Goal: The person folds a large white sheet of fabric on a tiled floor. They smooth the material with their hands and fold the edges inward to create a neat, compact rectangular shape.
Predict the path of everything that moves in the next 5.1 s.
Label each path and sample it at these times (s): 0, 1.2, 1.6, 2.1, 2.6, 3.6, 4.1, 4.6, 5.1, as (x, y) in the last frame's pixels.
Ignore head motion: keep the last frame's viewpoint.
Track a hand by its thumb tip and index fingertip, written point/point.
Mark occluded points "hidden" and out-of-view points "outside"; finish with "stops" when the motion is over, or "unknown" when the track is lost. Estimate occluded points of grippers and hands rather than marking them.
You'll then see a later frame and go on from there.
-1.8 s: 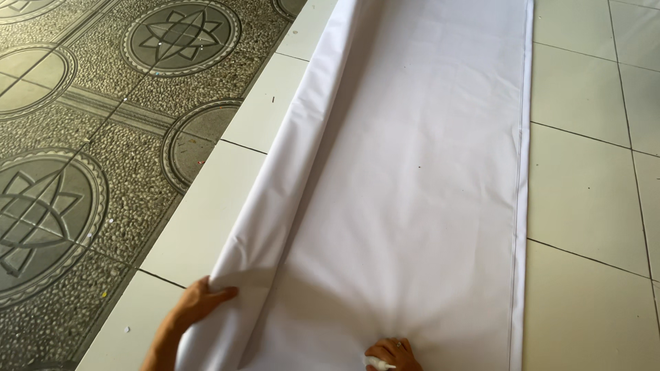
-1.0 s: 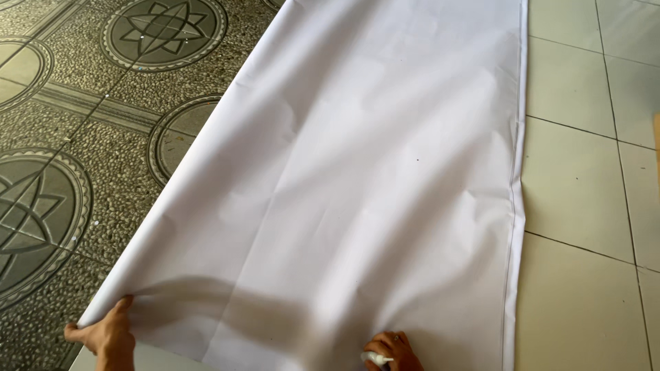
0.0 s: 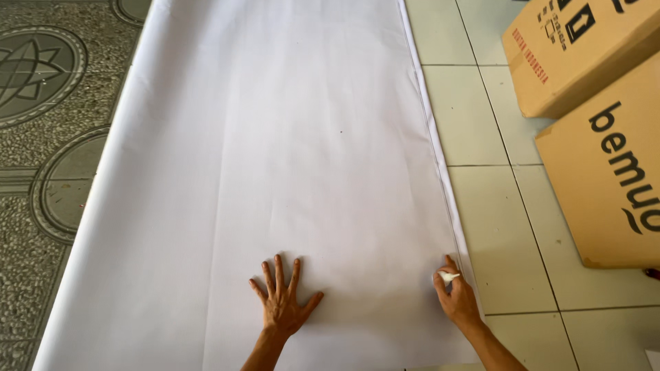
large white fabric sheet: (278, 165) (375, 175) (382, 176) (375, 179) (358, 192) (405, 193) (359, 198) (370, 199) (381, 203)
small white glue bottle: (447, 276) (505, 308) (503, 312) (485, 325) outside outside stops
left hand: (321, 294)/(297, 259) (449, 310)/(446, 270) (440, 316)/(433, 300) (406, 349)/(399, 337) outside/(429, 360) (425, 359)/(433, 346) outside/(241, 355) outside (382, 360)/(387, 360)
right hand: (437, 277)/(436, 275) (504, 314)/(498, 305) (509, 315)/(497, 309) (493, 331)/(479, 326) outside outside/(558, 355) (574, 362)/(554, 344) (577, 363)/(561, 347) (577, 350)/(564, 341)

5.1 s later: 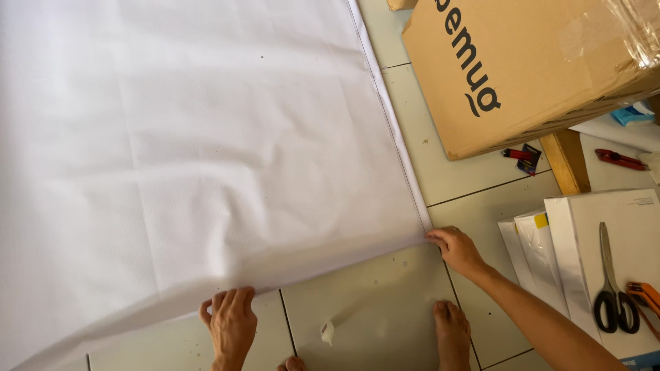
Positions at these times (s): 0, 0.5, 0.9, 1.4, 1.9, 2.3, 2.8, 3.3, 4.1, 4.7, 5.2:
large white fabric sheet: (186, 139) (184, 138) (187, 134) (186, 133) (181, 127) (178, 127) (165, 141) (151, 166) (166, 174) (145, 168) (155, 156)
left hand: (247, 297)/(253, 296) (250, 281)/(238, 289) (251, 281)/(239, 283) (251, 281)/(237, 280) (249, 283)/(239, 286) (248, 281)/(239, 286) (248, 283)/(239, 286) (244, 280)/(235, 282) (234, 291)/(225, 290) stops
right hand: (436, 239)/(426, 235) (428, 229)/(430, 226) (426, 229)/(429, 227) (426, 230)/(429, 225) (425, 231)/(435, 220) (427, 230)/(431, 222) (424, 230)/(429, 221) (346, 276)/(323, 268) (281, 298)/(255, 291) (418, 255)/(391, 251) (433, 254)/(417, 236)

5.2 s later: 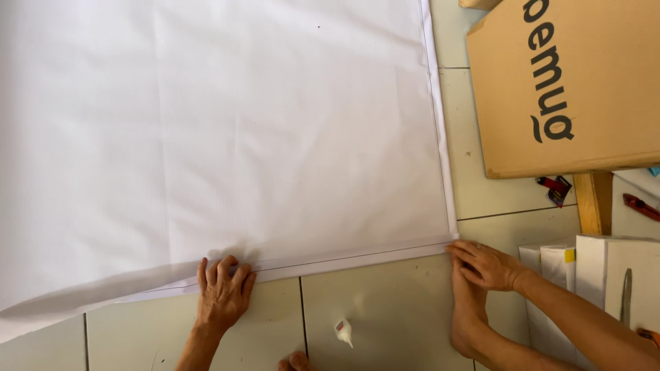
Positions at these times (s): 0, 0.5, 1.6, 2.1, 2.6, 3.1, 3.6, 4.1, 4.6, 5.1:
large white fabric sheet: (206, 118) (197, 126) (212, 146) (211, 148) (211, 149) (208, 151) (197, 155) (204, 150) (204, 147) (202, 143)
small white glue bottle: (343, 331) (343, 331) (286, 256) (284, 264) (282, 266) (280, 266) (339, 258) (426, 242) (467, 234) (472, 227)
right hand: (461, 270)/(447, 248) (409, 307)/(399, 280) (283, 263)/(278, 251) (284, 269)/(277, 261) (285, 270)/(279, 264) (286, 268)/(279, 263) (348, 261)/(340, 254) (433, 246)/(425, 238) (477, 236)/(466, 230) (478, 229)/(471, 221)

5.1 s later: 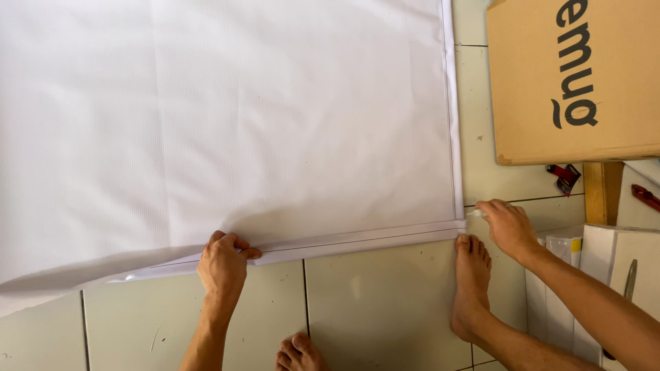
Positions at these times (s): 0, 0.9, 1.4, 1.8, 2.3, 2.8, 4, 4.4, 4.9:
large white fabric sheet: (201, 115) (205, 111) (205, 117) (201, 125) (208, 126) (208, 126) (204, 102) (211, 99) (224, 90)
small white glue bottle: (478, 212) (484, 200) stops
left hand: (259, 253)/(247, 253) (255, 254)/(246, 254) (259, 254)/(246, 252) (259, 253)/(244, 246) (257, 249)/(247, 247) (262, 268)/(265, 246) (263, 269)/(265, 244) (269, 278)/(266, 250) (318, 271)/(313, 253)
right hand: (484, 215)/(477, 207) (454, 226)/(465, 234) (452, 241)/(447, 227) (383, 260)/(373, 239) (289, 275)/(272, 253) (287, 276)/(274, 250) (458, 249)/(453, 225) (457, 266)/(456, 235) (484, 279)/(474, 251)

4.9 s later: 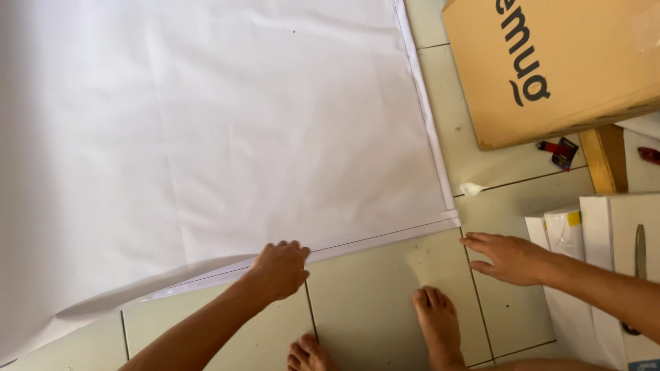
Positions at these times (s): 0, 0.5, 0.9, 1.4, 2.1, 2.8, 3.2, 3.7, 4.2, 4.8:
large white fabric sheet: (204, 129) (239, 108) (246, 106) (269, 114) (272, 115) (271, 116) (264, 114) (231, 130) (238, 141) (197, 139)
small white glue bottle: (471, 189) (468, 190) (475, 206) (481, 229) (475, 229) (483, 223) (487, 216) (467, 215) (398, 228) (272, 264)
left hand: (307, 272)/(303, 257) (439, 233)/(436, 219) (452, 226)/(454, 213) (451, 228)/(452, 226) (452, 228)/(454, 226) (449, 228)/(447, 222) (446, 235)/(453, 213) (440, 239)/(444, 223) (359, 260)/(355, 241) (220, 308)/(208, 274)
right hand: (469, 263)/(460, 237) (458, 209)/(478, 189) (466, 207)/(470, 200) (476, 232)/(477, 220) (470, 231)/(471, 220) (478, 227)/(481, 218) (480, 217)/(490, 211) (461, 218)/(471, 211) (393, 235)/(392, 223) (276, 266)/(261, 261)

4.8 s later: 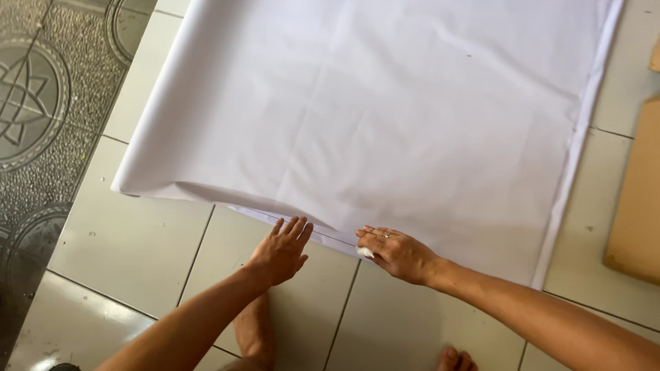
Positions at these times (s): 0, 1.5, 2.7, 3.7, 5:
large white fabric sheet: (366, 118) (319, 117) (290, 126) (307, 130) (310, 131)
small white glue bottle: (366, 251) (218, 238) (227, 242) (235, 208) (222, 190)
left hand: (303, 257)/(309, 226) (197, 186)/(190, 188) (199, 187)/(187, 182) (203, 188)/(203, 183) (208, 186)/(202, 186)
right hand: (367, 255)/(358, 243) (251, 246)/(229, 235) (217, 215)/(203, 199) (223, 212)/(224, 200) (217, 193)/(214, 184)

